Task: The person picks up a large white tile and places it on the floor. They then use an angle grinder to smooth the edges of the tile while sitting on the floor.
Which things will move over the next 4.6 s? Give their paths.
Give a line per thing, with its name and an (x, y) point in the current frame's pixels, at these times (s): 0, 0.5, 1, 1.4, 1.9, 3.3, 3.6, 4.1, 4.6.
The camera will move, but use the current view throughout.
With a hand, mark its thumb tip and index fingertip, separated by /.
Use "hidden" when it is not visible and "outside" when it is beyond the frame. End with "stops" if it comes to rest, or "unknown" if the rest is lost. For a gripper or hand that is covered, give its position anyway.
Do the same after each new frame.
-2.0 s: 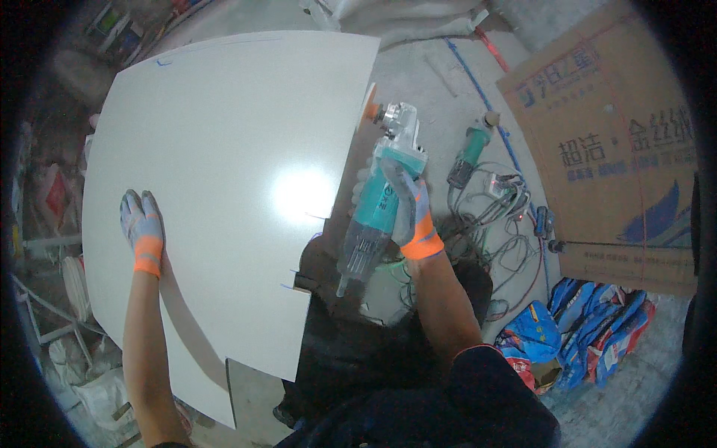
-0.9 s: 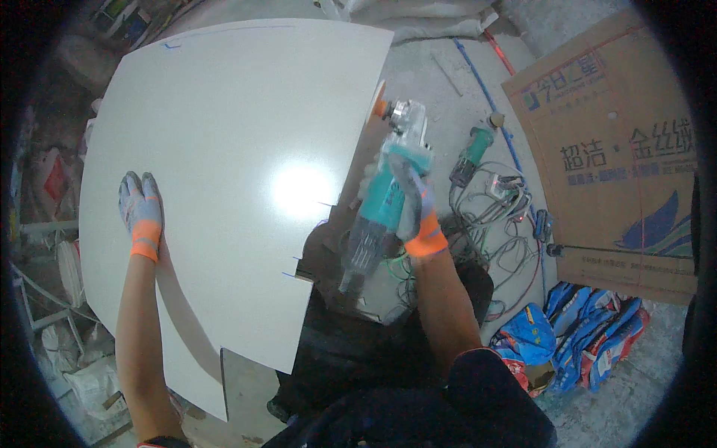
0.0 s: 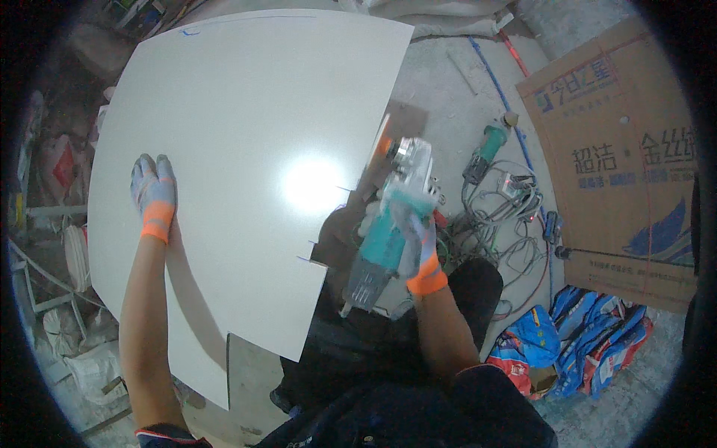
teal and silver angle grinder with orange polishing disc: (394, 216) (389, 230) (387, 237) (386, 239) (391, 274) (404, 292) (408, 295) (419, 295) (416, 294)
right hand: (415, 207)/(381, 193) (415, 220)/(377, 209) (399, 234)/(382, 214) (401, 229)/(382, 213) (405, 267)/(393, 251) (414, 282)/(393, 267) (428, 281)/(397, 274) (434, 282)/(411, 275) (426, 284)/(408, 273)

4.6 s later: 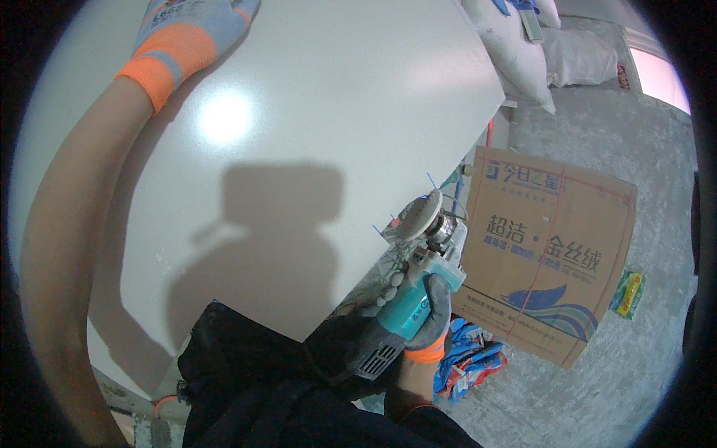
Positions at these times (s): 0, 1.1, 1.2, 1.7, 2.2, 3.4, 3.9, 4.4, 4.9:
teal and silver angle grinder with orange polishing disc: (419, 286) (413, 289) (414, 283) (405, 273) (411, 255) (417, 248) stops
left hand: outside outside outside (232, 17)/outside (234, 29)/outside stops
right hand: (437, 280)/(412, 265) (417, 292)/(408, 275) (414, 293)/(409, 273) (414, 288)/(406, 261) (383, 271)/(413, 249) (382, 261)/(418, 241) (398, 265)/(426, 244) (391, 259)/(425, 241) (384, 253)/(416, 240)

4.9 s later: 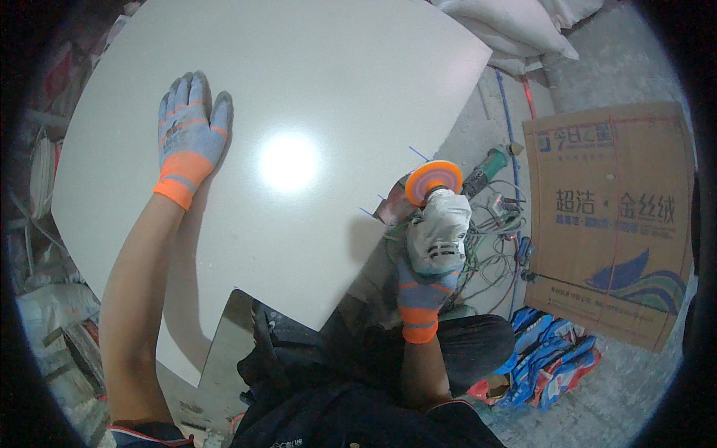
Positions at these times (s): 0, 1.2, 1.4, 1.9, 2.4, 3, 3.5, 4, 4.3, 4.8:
right hand: (403, 243)/(434, 223) (429, 239)/(435, 219) (411, 244)/(430, 225) (407, 248)/(434, 229) (418, 248)/(431, 228) (424, 245)/(435, 225) (417, 246)/(432, 225) (403, 247)/(427, 230) stops

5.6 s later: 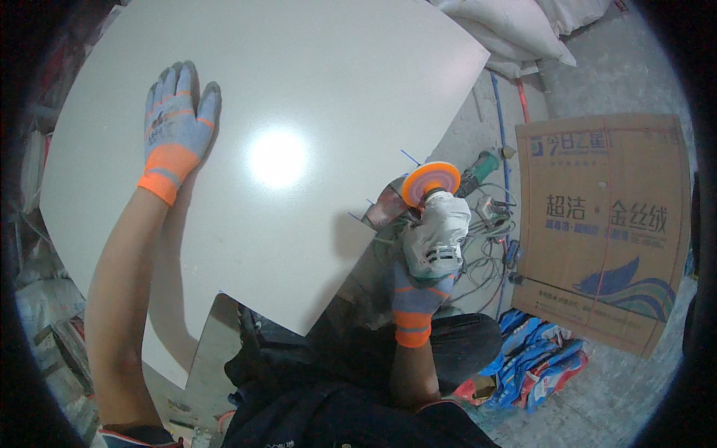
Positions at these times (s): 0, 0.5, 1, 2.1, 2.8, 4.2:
teal and silver angle grinder with orange polishing disc: (435, 232) (427, 235) (428, 237) (412, 231) (402, 228) (449, 212)
right hand: (397, 252)/(420, 233) (404, 258)/(422, 237) (417, 252)/(423, 233) (420, 253)/(412, 226) (417, 246)/(399, 217) (475, 238)/(460, 210)

